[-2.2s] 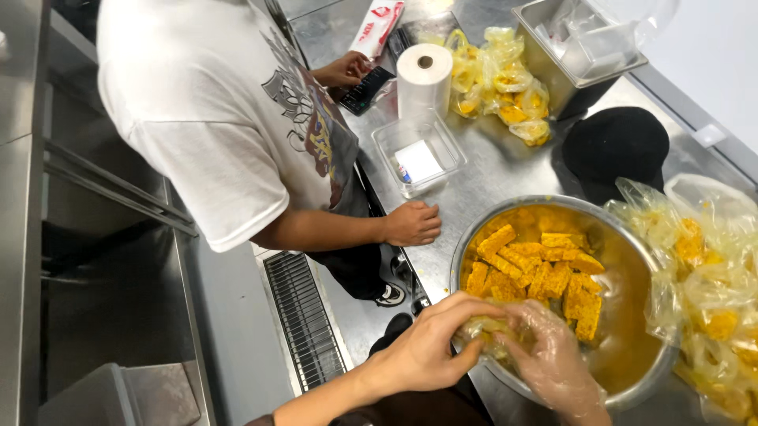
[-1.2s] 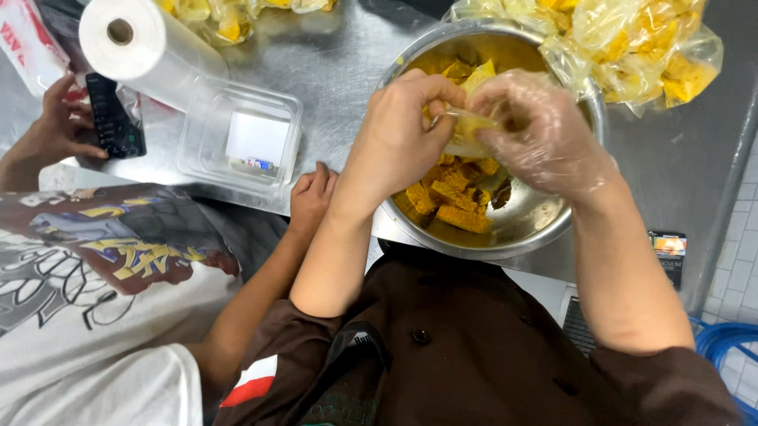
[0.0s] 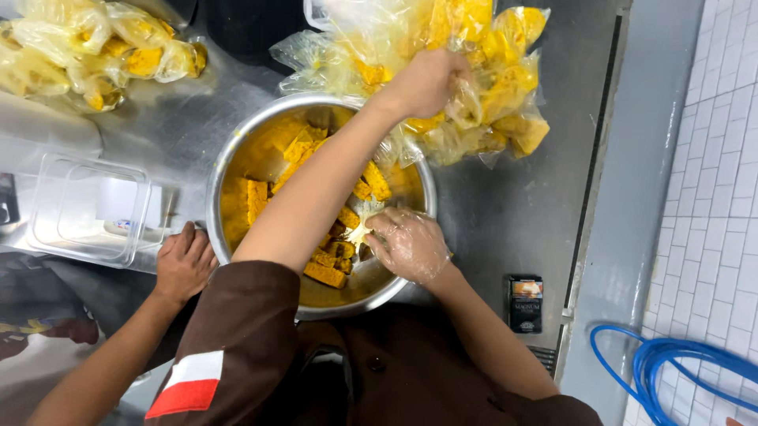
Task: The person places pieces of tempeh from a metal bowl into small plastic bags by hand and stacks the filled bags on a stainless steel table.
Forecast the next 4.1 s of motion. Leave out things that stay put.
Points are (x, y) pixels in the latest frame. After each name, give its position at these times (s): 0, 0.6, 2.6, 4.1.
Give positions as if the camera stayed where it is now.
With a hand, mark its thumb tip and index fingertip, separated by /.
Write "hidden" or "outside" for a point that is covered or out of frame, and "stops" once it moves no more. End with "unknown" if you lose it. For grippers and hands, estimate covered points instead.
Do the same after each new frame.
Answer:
small clear plastic bag with tempeh: (464, 104) (464, 174) hidden hidden
small clear plastic bag with tempeh: hidden hidden (59, 54) (261, 195)
left hand: (456, 76)/(473, 69) (463, 123)/(487, 134) outside (250, 213)/(233, 166)
right hand: (368, 237)/(371, 227) (363, 235)/(366, 227) (343, 173)/(334, 166) (282, 220)/(259, 209)

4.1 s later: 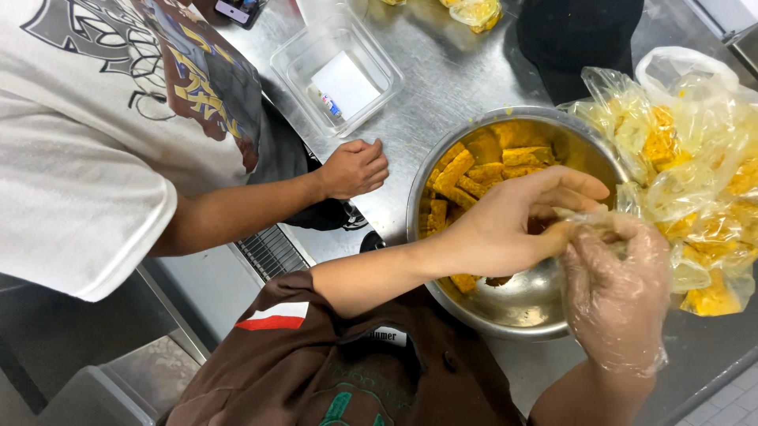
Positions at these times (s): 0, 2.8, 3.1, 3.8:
yellow tempeh piece: hidden hidden (512, 240) (572, 252)
left hand: (572, 232)/(604, 191) (463, 28)/(450, 27) unknown
right hand: (570, 252)/(573, 232) (516, 246)/(520, 230) (522, 253)/(527, 240) (565, 271)/(599, 254)

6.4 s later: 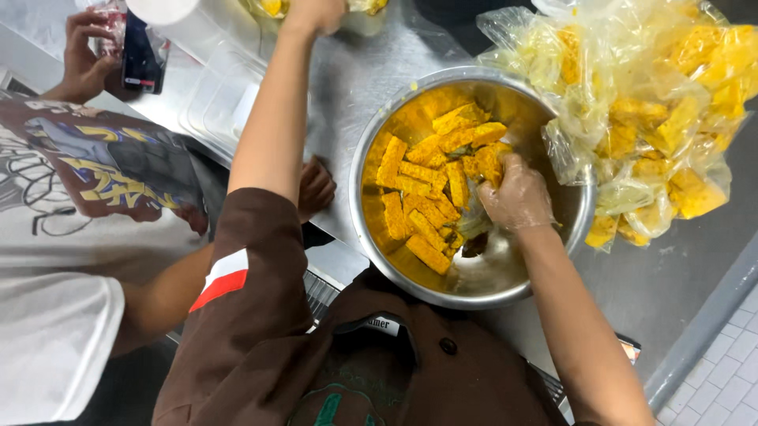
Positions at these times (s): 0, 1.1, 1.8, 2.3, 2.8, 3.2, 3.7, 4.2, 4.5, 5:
small clear plastic bag with tempeh: hidden (461, 181) (510, 223) (530, 234) (565, 280) (739, 280) (642, 240) stops
yellow tempeh piece: (489, 167) (475, 205) hidden hidden hidden hidden hidden hidden hidden hidden
left hand: (342, 9)/(339, 8) (434, 169)/(455, 149) (508, 229)/(521, 196) (494, 247)/(522, 216) (593, 262)/(612, 265) (717, 229)/(725, 239) (472, 74)/(483, 66) outside outside outside
right hand: (488, 183)/(505, 159) (482, 226)/(499, 189) (502, 250)/(504, 226) (545, 228)/(547, 229) (525, 270)/(528, 250) (504, 266)/(501, 250) (500, 257)/(491, 244) (469, 211)/(485, 167) (462, 198)/(485, 150) (455, 195)/(468, 147)

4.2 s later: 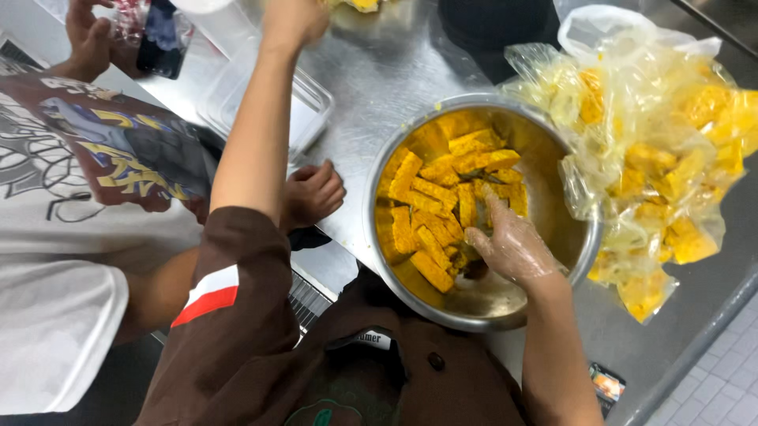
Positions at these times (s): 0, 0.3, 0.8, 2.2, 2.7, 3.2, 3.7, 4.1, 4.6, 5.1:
small clear plastic bag with tempeh: hidden hidden (388, 1) (433, 203) (481, 214) (476, 218) (477, 198) (465, 192) (483, 232) (594, 200)
yellow tempeh piece: (467, 205) (467, 205) (467, 205) (443, 229) (487, 227) (476, 226) (477, 212) hidden hidden hidden
left hand: (318, 3)/outside (358, 1)/outside outside (425, 212)/(421, 180) (456, 240)/(462, 201) (460, 242)/(456, 192) (449, 216)/(451, 187) (451, 224)/(457, 192) (444, 252)/(466, 223) (565, 178)/(637, 180)
right hand: (472, 234)/(492, 193) (466, 219)/(493, 175) (459, 216)/(477, 170) (450, 236)/(457, 213) (479, 225)/(495, 215) (465, 227)/(485, 188) (468, 199)/(491, 171) (478, 197)/(471, 159) (508, 234)/(509, 196) (440, 280)/(447, 249)

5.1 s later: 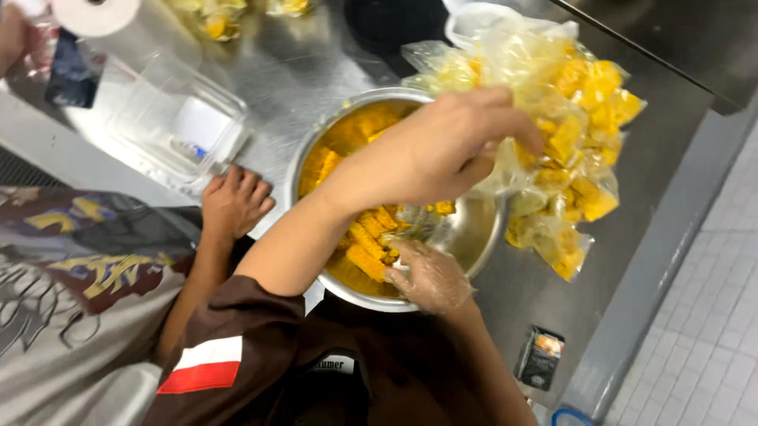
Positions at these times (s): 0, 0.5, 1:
small clear plastic bag with tempeh: (507, 168) (507, 150) (556, 179)
left hand: (480, 151)/(539, 144) (509, 121)/(528, 131) (553, 158)/(547, 161)

